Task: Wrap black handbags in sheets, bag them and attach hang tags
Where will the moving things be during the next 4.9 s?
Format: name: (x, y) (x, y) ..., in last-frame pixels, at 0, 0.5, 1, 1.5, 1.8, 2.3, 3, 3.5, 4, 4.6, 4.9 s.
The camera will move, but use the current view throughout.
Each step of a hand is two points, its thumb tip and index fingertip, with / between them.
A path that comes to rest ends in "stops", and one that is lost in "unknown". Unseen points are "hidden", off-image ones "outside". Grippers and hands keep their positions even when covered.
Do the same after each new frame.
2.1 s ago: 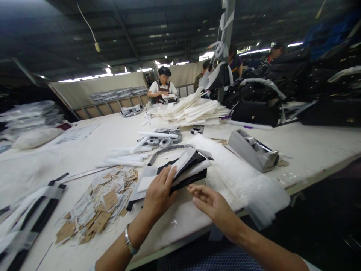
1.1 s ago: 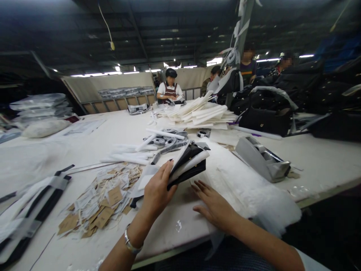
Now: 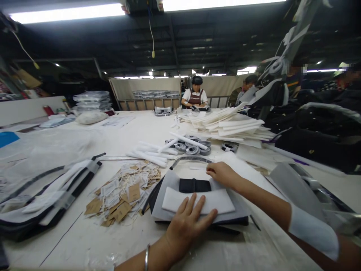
translucent white wrapping strip: (213, 173) (216, 178) (216, 177) (213, 176) (211, 176) (205, 168) (223, 164) (222, 156) (228, 219) (226, 214) (225, 201)
left hand: (205, 218)/(216, 210) (206, 217)/(216, 208) (205, 218)/(215, 209) (205, 217)/(216, 209) (205, 217)/(215, 209) (205, 217)/(216, 208) (204, 217)/(216, 209) (204, 217)/(216, 208) (203, 216)/(214, 206) (216, 235)/(227, 217) (214, 231)/(227, 218)
right hand: (207, 172)/(208, 174) (210, 174)/(212, 171) (209, 173)/(211, 173) (207, 177)/(208, 175) (206, 179)/(208, 178) (203, 166)/(209, 169) (227, 164)/(226, 166) (225, 155)/(225, 158) (238, 224)/(224, 213) (242, 248)/(236, 240) (226, 187)/(218, 181)

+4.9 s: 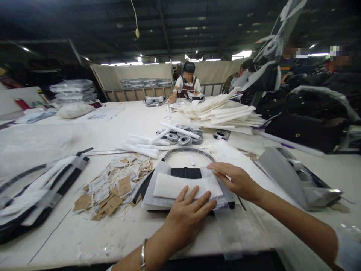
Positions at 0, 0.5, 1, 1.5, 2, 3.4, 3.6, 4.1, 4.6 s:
translucent white wrapping strip: (214, 188) (217, 194) (220, 206) (227, 257) (219, 205) (235, 267) outside (220, 202) (213, 195)
right hand: (216, 174)/(208, 170) (233, 182)/(225, 175) (244, 257)/(229, 248) outside (232, 209)/(219, 205) outside/(225, 256) outside/(229, 265) (236, 202)/(215, 198) (206, 183)/(208, 185)

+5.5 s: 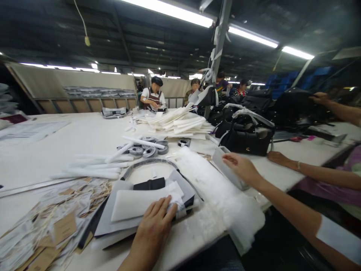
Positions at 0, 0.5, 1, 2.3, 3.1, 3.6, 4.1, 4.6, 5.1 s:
left hand: (167, 218)/(176, 206) (163, 220)/(176, 205) (162, 220)/(176, 205) (168, 217)/(176, 207) (174, 216)/(176, 207) (172, 213)/(175, 206) stops
right hand: (222, 161)/(221, 161) (237, 152)/(237, 154) (249, 151)/(248, 160) (229, 198)/(225, 195) (182, 198)/(189, 195) (173, 194)/(178, 188) (171, 193)/(174, 187) (172, 190)/(172, 187) (172, 180)/(171, 182)

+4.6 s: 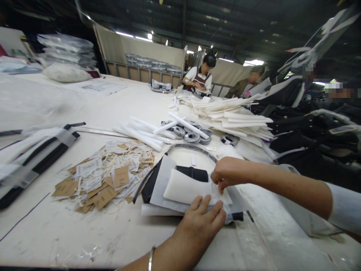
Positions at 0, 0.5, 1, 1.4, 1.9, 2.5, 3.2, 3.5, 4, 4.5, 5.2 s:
black handbag with white wrapping sheets: (191, 190) (190, 190) (190, 189) (191, 189) (192, 190) (192, 190) (193, 189) (191, 187) (197, 189) (196, 190) (197, 175)
translucent white wrapping strip: (224, 203) (224, 203) (223, 201) (223, 199) (222, 200) (223, 203) (226, 204) (217, 201) (230, 207) (230, 207) (226, 173)
left hand: (222, 219)/(223, 213) (221, 218)/(223, 213) (222, 218)/(222, 213) (222, 218)/(223, 212) (224, 217)/(223, 212) (222, 218)/(223, 213) (220, 221)/(223, 213) (199, 217)/(211, 203) (164, 205)/(181, 194) (169, 216)/(183, 194) (164, 198)/(173, 178)
right hand: (219, 191)/(219, 187) (221, 180)/(218, 181) (212, 180)/(208, 176) (210, 181)/(207, 176) (208, 184)/(204, 173) (209, 190)/(203, 172) (215, 177)/(208, 171) (217, 214)/(210, 192) (215, 239)/(204, 231) (208, 251)/(204, 237) (241, 220)/(234, 215)

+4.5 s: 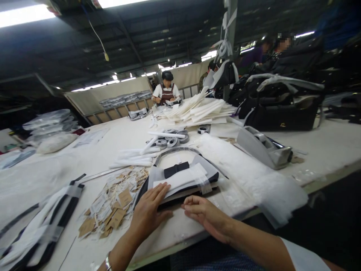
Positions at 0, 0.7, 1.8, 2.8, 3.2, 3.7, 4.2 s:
black handbag with white wrapping sheets: (179, 179) (176, 168) (192, 172) (194, 183) (198, 186) (201, 185) (201, 187)
translucent white wrapping strip: (202, 178) (188, 156) (216, 163) (226, 181) stops
translucent white wrapping strip: hidden hidden (184, 215) (176, 167) (168, 161) (166, 182) (189, 210)
left hand: (167, 207)/(169, 186) (159, 197)/(157, 179) (177, 198)/(179, 184) (188, 208)/(194, 195) (192, 212)/(199, 198) (193, 212)/(198, 198) (190, 218)/(191, 206)
right hand: (186, 210)/(187, 205) (222, 184)/(217, 183) (189, 235)/(177, 230) (169, 162)/(171, 162) (160, 157)/(162, 156) (170, 185)/(167, 190) (195, 210)/(180, 214)

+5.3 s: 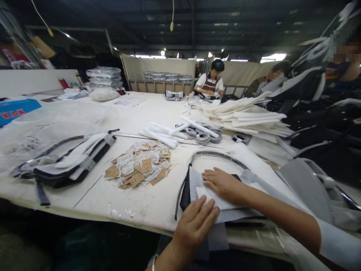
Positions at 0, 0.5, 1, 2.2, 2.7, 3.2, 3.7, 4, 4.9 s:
black handbag with white wrapping sheets: (228, 197) (232, 200) (234, 199) (234, 200) (235, 202) (236, 203) (239, 205) stops
translucent white wrapping strip: (213, 218) (215, 218) (215, 222) (217, 242) (210, 219) outside outside (220, 218) (215, 204)
left hand: (209, 222)/(219, 210) (209, 223)/(219, 211) (210, 225)/(219, 211) (207, 224)/(218, 210) (205, 220)/(218, 213) (206, 220)/(220, 214) (206, 223)/(220, 216) (207, 224)/(215, 219) (207, 228)/(215, 208)
right hand: (204, 183)/(201, 184) (209, 179)/(203, 174) (215, 256)/(203, 250) (223, 228)/(221, 218) (234, 247)/(219, 239) (223, 266)/(210, 257) outside (231, 218)/(215, 214) (208, 190)/(207, 183)

